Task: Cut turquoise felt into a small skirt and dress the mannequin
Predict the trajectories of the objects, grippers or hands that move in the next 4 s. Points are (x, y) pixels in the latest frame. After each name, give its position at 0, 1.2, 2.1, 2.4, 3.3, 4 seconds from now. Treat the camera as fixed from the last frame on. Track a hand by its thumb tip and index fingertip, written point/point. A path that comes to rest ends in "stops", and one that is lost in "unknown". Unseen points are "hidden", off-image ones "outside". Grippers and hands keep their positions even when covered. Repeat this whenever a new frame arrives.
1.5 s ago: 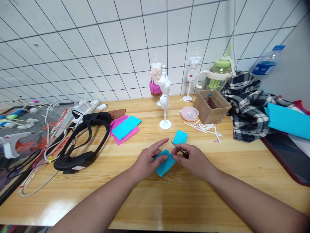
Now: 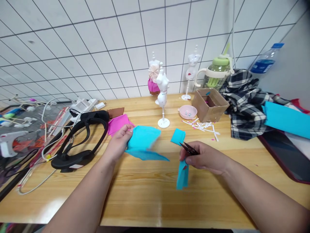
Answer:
thin turquoise felt sheet: (183, 175) (188, 167) (153, 150) (154, 143) (155, 137) (137, 126)
folded turquoise felt sheet: (144, 142) (150, 150) (164, 149) stops
small black thread snips: (189, 149) (199, 149) (171, 124) (171, 117) (171, 112) (171, 115)
left hand: (136, 130)/(134, 131) (157, 181)/(159, 163) (151, 135)/(150, 137) (150, 125)/(153, 128) (158, 123)/(160, 123) (128, 107)/(128, 108)
right hand: (186, 163)/(183, 160) (186, 157)/(188, 155) (163, 133)/(164, 132) (161, 127)/(162, 123) (158, 121)/(161, 115) (161, 122)/(164, 121)

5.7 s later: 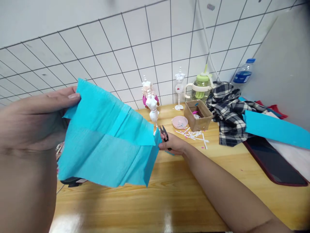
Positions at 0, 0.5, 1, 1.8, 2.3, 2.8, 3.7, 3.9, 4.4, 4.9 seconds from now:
thin turquoise felt sheet: (109, 139) (109, 137) (106, 134) (123, 142) (142, 162) (143, 172) (143, 176) (144, 176) (145, 177) (142, 168)
small black thread snips: (164, 135) (165, 136) (166, 128) (159, 134) (162, 147) (164, 154) (161, 169) (160, 170) (160, 171) (166, 160)
right hand: (158, 149)/(163, 139) (163, 129)/(161, 134) (153, 139)/(164, 134) (151, 147)/(159, 141) (153, 159)/(163, 153) (156, 161)/(164, 160) (159, 160)/(172, 166) (158, 162)/(170, 167) (158, 163)/(168, 169) (155, 172)/(155, 158)

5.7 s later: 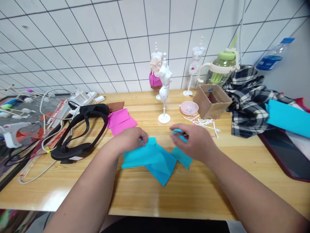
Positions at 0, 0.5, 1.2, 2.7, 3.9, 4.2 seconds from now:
thin turquoise felt sheet: (143, 154) (163, 128) (159, 133) (156, 132) stops
small black thread snips: (180, 133) (187, 126) hidden (179, 137) stops
left hand: (145, 144)/(147, 143) (122, 118)/(145, 111) (157, 141)/(159, 134) (154, 135)/(156, 125) stops
right hand: (174, 134)/(173, 127) (173, 127)/(166, 124) unknown

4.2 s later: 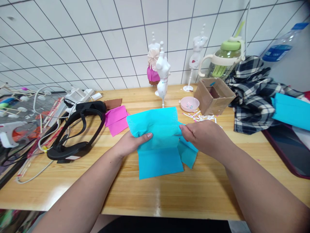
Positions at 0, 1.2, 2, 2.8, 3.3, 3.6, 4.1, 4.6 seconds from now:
left hand: (153, 135)/(155, 124) (157, 139)/(157, 123) (158, 138)/(157, 121) (158, 138)/(157, 124) (158, 139)/(157, 124) (158, 139)/(158, 124) (156, 137)/(154, 120) (158, 139)/(157, 125)

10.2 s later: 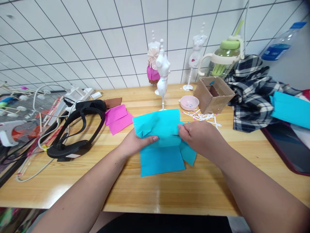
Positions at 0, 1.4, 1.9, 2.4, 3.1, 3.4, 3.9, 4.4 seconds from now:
small black thread snips: (177, 135) (177, 136) (187, 130) (179, 135) (176, 136) stops
right hand: (180, 126)/(186, 138) (180, 128)/(188, 139) (187, 131)/(188, 142) (183, 125)/(190, 134) (183, 126)/(189, 136) (180, 128)/(187, 139) stops

